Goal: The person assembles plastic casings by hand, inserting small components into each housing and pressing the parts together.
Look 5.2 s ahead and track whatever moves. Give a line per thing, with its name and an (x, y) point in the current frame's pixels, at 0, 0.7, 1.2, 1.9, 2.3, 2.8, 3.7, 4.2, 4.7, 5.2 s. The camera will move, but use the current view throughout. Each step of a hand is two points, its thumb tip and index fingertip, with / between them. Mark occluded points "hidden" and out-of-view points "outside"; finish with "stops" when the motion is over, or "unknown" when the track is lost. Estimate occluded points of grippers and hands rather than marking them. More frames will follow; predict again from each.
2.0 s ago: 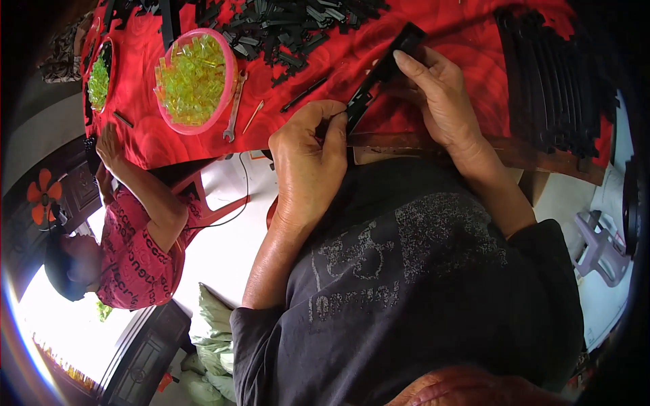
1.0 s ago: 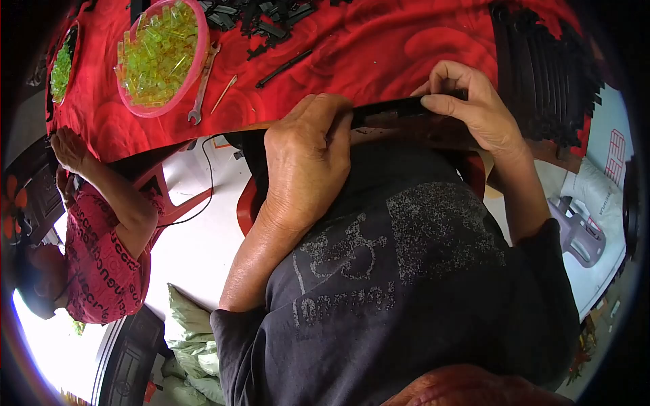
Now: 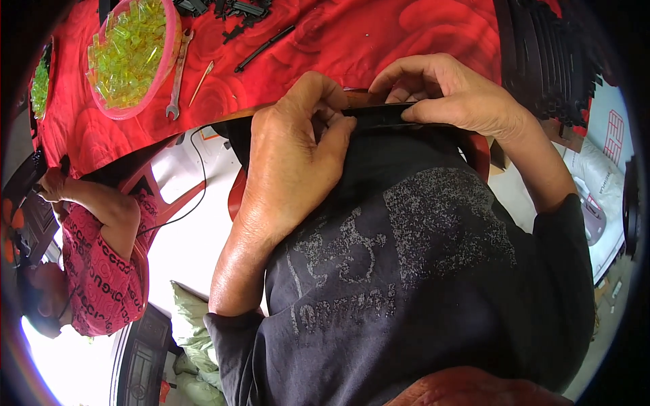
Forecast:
long black plastic casing: (380, 117) (375, 122) (374, 123) (375, 123) (377, 124) (374, 122) (376, 116) (368, 88) (382, 95) (386, 99)
left hand: (344, 124)/(338, 110) (343, 127)/(339, 115) (340, 130)/(339, 116) (344, 131)/(344, 114) (346, 129)/(347, 110) (346, 129)/(351, 108) (353, 125)/(352, 107) (317, 92)/(302, 78) (350, 109)/(347, 88) (363, 118)/(364, 100)
right hand: (405, 116)/(372, 89) (399, 123)/(367, 97) (401, 126)/(368, 101) (397, 124)/(369, 100) (399, 125)/(368, 98) (388, 125)/(374, 107) (392, 121)/(377, 101) (405, 92)/(389, 76) (411, 105)/(395, 86) (415, 108)/(398, 87)

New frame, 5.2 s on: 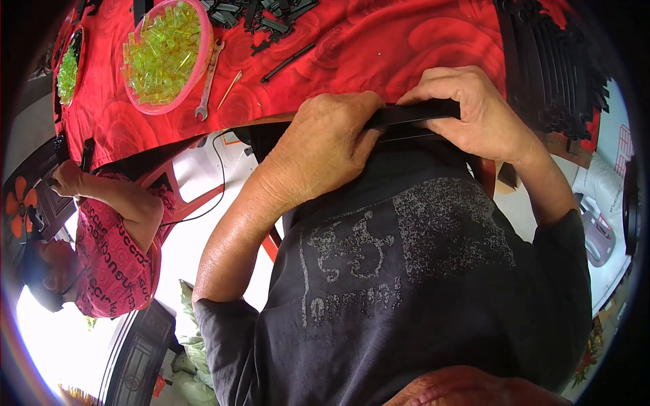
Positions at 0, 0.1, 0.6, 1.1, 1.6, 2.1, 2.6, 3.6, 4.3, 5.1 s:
long black plastic casing: (396, 114) (396, 116) (396, 125) (399, 121) (403, 120) (401, 123) (401, 126) (403, 123) (402, 123) (398, 119)
left hand: (375, 130)/(377, 114) (376, 133)/(378, 116) (381, 138)/(383, 124) (387, 138)/(383, 120) (392, 133)/(383, 122) (384, 139)/(387, 121) (381, 142)/(390, 121) (385, 137)/(387, 122) (388, 139)/(391, 122) (385, 137)/(386, 120)
right hand: (422, 123)/(407, 103) (423, 126)/(407, 106) (415, 130)/(412, 116) (420, 128)/(412, 114) (420, 132)/(418, 111) (416, 131)/(413, 116) (418, 132)/(418, 116) (424, 130)/(423, 118) stops

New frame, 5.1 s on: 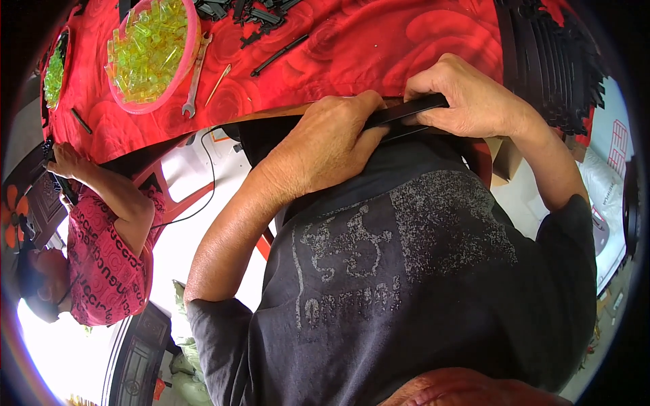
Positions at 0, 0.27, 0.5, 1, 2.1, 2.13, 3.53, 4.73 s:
left hand: (378, 132)/(379, 114) (386, 128)/(377, 112) (387, 129)/(379, 112) (384, 126)/(378, 113) (390, 130)/(385, 116) (390, 130)/(384, 117) (398, 131)/(384, 121) (401, 134)/(393, 113)
right hand: (417, 119)/(419, 110) (418, 118)/(418, 108) (418, 118)/(418, 109) (418, 117)/(412, 108) (420, 125)/(412, 113) (420, 124)/(411, 111) (431, 119)/(400, 94) (435, 126)/(402, 101)

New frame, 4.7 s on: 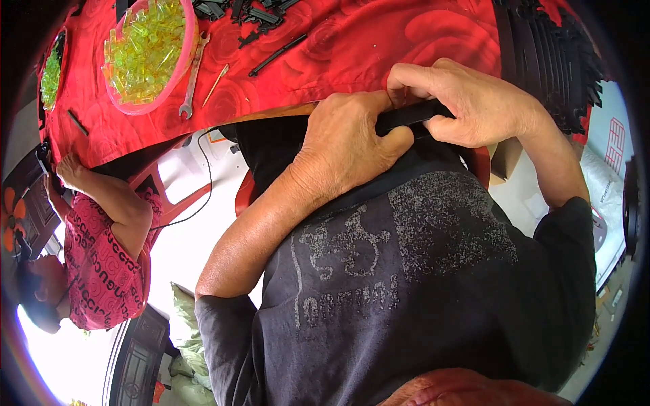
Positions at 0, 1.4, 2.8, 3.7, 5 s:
long black plastic casing: (398, 117) (392, 123) (377, 112) (368, 106) (379, 45)
left hand: (400, 133)/(392, 112) (385, 136)/(380, 121) (354, 128)/(347, 113) (348, 117)/(342, 101) (390, 82)/(366, 69)
right hand: (435, 125)/(401, 101) (432, 124)/(396, 111) (392, 121)/(395, 109) (394, 119)/(386, 101) (384, 68)/(386, 79)

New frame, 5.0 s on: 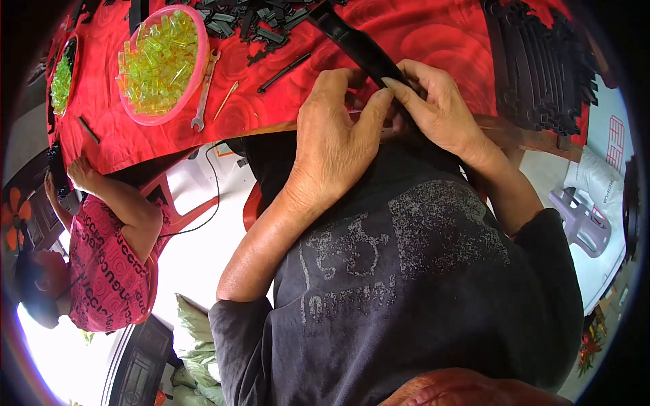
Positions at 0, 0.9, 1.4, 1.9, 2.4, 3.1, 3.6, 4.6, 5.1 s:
long black plastic casing: (374, 61) (374, 65) (431, 73) (472, 93) (465, 81) (473, 86) (470, 92) (467, 108) (462, 104)
left hand: (385, 96)/(363, 84) (373, 73)/(362, 88) (425, 98)/(411, 101) (455, 112)/(451, 125) (448, 97)/(443, 126) (460, 92)/(448, 140) (456, 99)/(447, 151) (450, 124)/(443, 137) (435, 124)/(431, 146)
right hand: (380, 83)/(382, 93) (391, 98)/(373, 65) (457, 34)/(429, 17) (502, 66)/(475, 51) (498, 57)/(460, 36) (504, 67)/(464, 38) (503, 74)/(459, 44) (505, 88)/(462, 49) (501, 77)/(458, 40)

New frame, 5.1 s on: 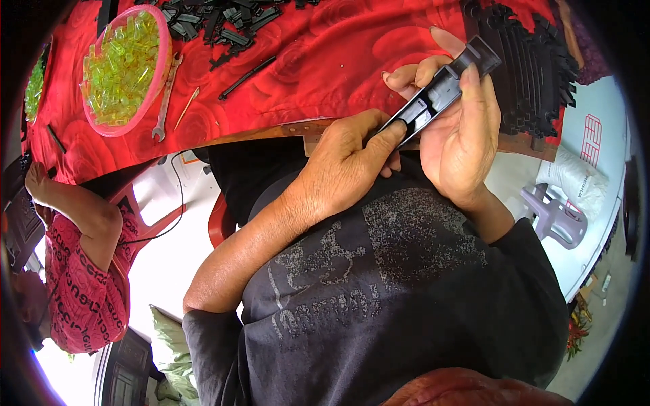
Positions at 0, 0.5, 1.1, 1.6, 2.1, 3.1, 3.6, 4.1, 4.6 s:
long black plastic casing: (432, 100) (438, 102) (439, 109) (435, 112) (431, 112) (423, 107) (417, 99) (413, 93) (420, 94)
left hand: (400, 124)/(396, 149) (414, 116)/(404, 145) (414, 127)/(408, 156) (415, 123)/(412, 144) (413, 124)/(413, 104) (407, 121)/(410, 141) (379, 140)/(381, 141) (379, 130)/(382, 136) (388, 129)/(383, 151)
right hand: (477, 70)/(428, 31) (482, 74)/(430, 32) (481, 83)/(430, 43) (477, 81)/(423, 39) (472, 79)/(413, 38) (461, 77)/(403, 40) (460, 58)/(415, 30) (461, 49)/(410, 20) (468, 52)/(415, 21)

